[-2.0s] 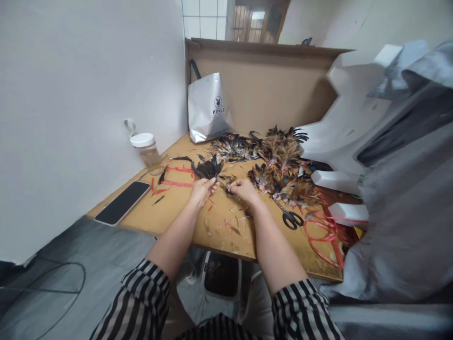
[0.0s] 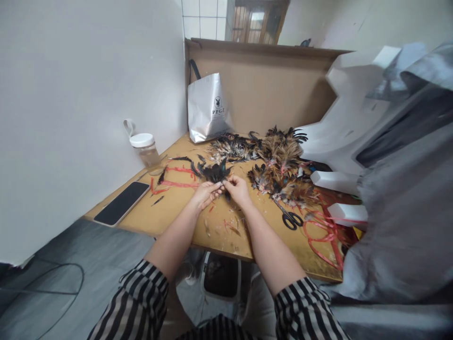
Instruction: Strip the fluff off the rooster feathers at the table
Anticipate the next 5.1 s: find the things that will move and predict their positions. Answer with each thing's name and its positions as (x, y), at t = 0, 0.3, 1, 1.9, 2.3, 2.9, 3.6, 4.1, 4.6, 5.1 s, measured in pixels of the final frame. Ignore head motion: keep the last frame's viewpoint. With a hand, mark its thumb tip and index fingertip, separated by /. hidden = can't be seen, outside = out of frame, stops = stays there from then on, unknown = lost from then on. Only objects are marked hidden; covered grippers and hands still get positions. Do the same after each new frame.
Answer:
bunch of dark rooster feathers: (216, 174) (217, 174) (210, 170) (210, 172) (214, 173) (215, 174) (218, 174) (218, 173) (217, 172) (206, 168)
left hand: (221, 185)/(222, 186) (223, 185)/(224, 189) (219, 181)/(219, 185) (219, 183)/(220, 184) (221, 184)/(223, 185) (223, 185)/(224, 187) (225, 186)/(225, 190) (225, 186)/(225, 191) (226, 185)/(227, 189) (215, 178)/(217, 180)

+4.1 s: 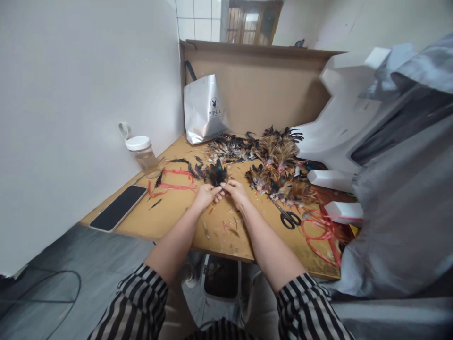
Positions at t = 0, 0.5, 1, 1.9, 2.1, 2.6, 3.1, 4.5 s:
bunch of dark rooster feathers: (216, 175) (215, 173) (204, 170) (209, 172) (212, 174) stops
left hand: (223, 188)/(223, 193) (224, 187)/(225, 190) (213, 180)/(215, 181) (216, 184)/(219, 184) (219, 186)/(222, 186) (220, 186)/(222, 185) (220, 185)/(222, 185) (222, 186)/(222, 190)

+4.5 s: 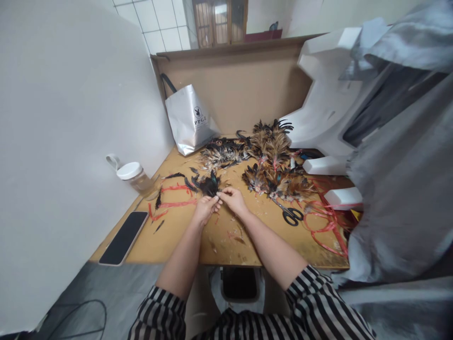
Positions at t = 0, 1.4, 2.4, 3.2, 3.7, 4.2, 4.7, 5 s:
bunch of dark rooster feathers: (210, 186) (204, 185) (202, 185) (203, 185) (204, 186) (203, 185) (199, 184) (204, 185)
brown feather with pale fluff: hidden (232, 197) (225, 192) (217, 204) (219, 204) (224, 201) (232, 188) (230, 189)
left hand: (219, 198)/(221, 202) (216, 196)/(217, 195) (214, 195)/(215, 194) (212, 196)/(212, 196) (214, 197)/(215, 195) (214, 195)/(216, 194) (213, 194)/(215, 192) (216, 195)/(218, 194)
right hand: (219, 193)/(221, 196) (241, 197)/(241, 198) (232, 195)/(231, 196) (223, 205)/(222, 207) (225, 204)/(223, 204) (229, 201)/(229, 202) (236, 187)/(238, 187) (232, 189)/(235, 190)

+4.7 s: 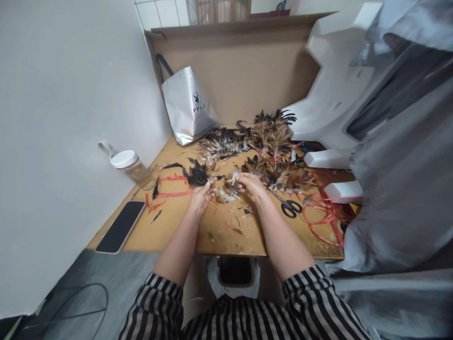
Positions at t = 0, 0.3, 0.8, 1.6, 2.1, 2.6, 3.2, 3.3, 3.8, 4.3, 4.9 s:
bunch of dark rooster feathers: (197, 175) (203, 175) (204, 176) (209, 177) (209, 178) (210, 178) (202, 177) (203, 177) (204, 176) (207, 177) (210, 177)
brown feather with pale fluff: (231, 179) (229, 180) (223, 181) (222, 185) (222, 178) (222, 177) hidden hidden hidden hidden hidden
left hand: (211, 184)/(214, 183) (214, 186)/(217, 185) (216, 187)/(219, 187) (219, 188)/(222, 189) (219, 188)/(222, 189) (220, 190)/(222, 191) (214, 186)/(216, 185) (215, 187)/(216, 185) (216, 186)/(217, 188) (218, 187)/(219, 188) (220, 188)/(221, 191)
right hand: (236, 178)/(238, 178) (232, 180)/(234, 181) (224, 184)/(227, 186) (223, 187)/(225, 188) (221, 184)/(224, 186) (221, 185)/(224, 187) (217, 189)/(216, 189) (217, 190)/(216, 190) (218, 188)/(217, 190) (218, 187)/(221, 186) (219, 185)/(221, 185)

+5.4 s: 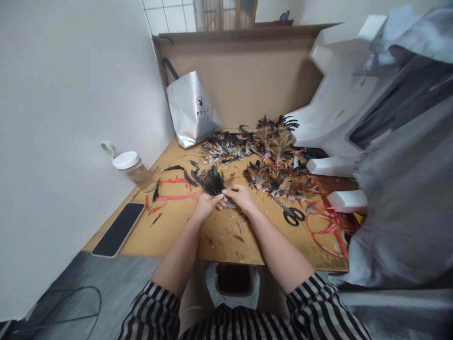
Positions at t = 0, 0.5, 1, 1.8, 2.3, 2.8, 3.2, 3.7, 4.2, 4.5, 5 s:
bunch of dark rooster feathers: (214, 182) (219, 188) (220, 184) (222, 183) (222, 183) (216, 181) (193, 176) (195, 178) (191, 176) (195, 177) (200, 180)
reddish-brown feather: hidden hidden hidden hidden hidden hidden hidden (220, 201) (221, 193) (220, 185) (213, 184)
left hand: (224, 196)/(225, 198) (227, 201)/(227, 207) (226, 200)/(227, 204) (224, 199)/(225, 203) (223, 198)/(223, 204) (220, 196)/(221, 203) (205, 187)/(208, 188) (206, 188)/(208, 188) (201, 187)/(202, 185) (206, 187)/(207, 186) (210, 191)/(211, 191)
right hand: (223, 191)/(226, 195) (223, 198)/(227, 202) (222, 194)/(228, 200) (220, 194)/(229, 200) (220, 193)/(226, 199) (219, 192)/(224, 195) (223, 188)/(224, 188) (218, 198)/(219, 199) (221, 201)/(221, 203) (226, 192)/(225, 194) (217, 205)/(217, 208)

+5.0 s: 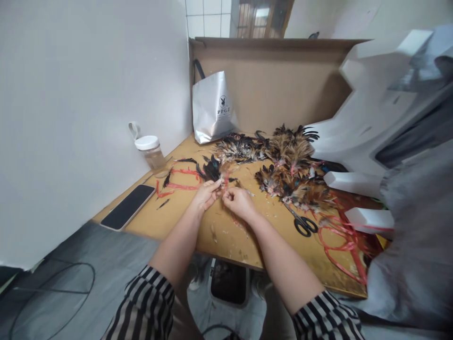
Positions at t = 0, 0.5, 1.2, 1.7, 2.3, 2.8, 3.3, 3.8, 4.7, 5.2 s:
bunch of dark rooster feathers: (213, 170) (217, 170) (218, 171) (223, 174) (226, 174) (230, 176) (218, 171) (221, 172) (211, 169) (208, 170)
reddish-brown feather: (226, 177) (230, 176) (231, 176) (232, 176) (236, 176) (240, 181) (233, 175) (235, 178) hidden hidden
left hand: (222, 183)/(222, 183) (225, 185)/(225, 185) (226, 185)/(227, 186) (225, 190)/(225, 191) (228, 191)/(228, 191) (232, 193)/(235, 195) (227, 185)/(229, 184) (231, 187)/(230, 189) (220, 181)/(219, 180) (214, 185)/(214, 185)
right hand: (226, 198)/(226, 202) (227, 198)/(226, 201) (228, 193)/(229, 196) (238, 183)/(235, 180) (239, 181)/(238, 181) (237, 184)/(239, 187) (236, 184)/(235, 187) (232, 187)/(231, 190) (268, 172)/(269, 174) (280, 174)/(283, 177)

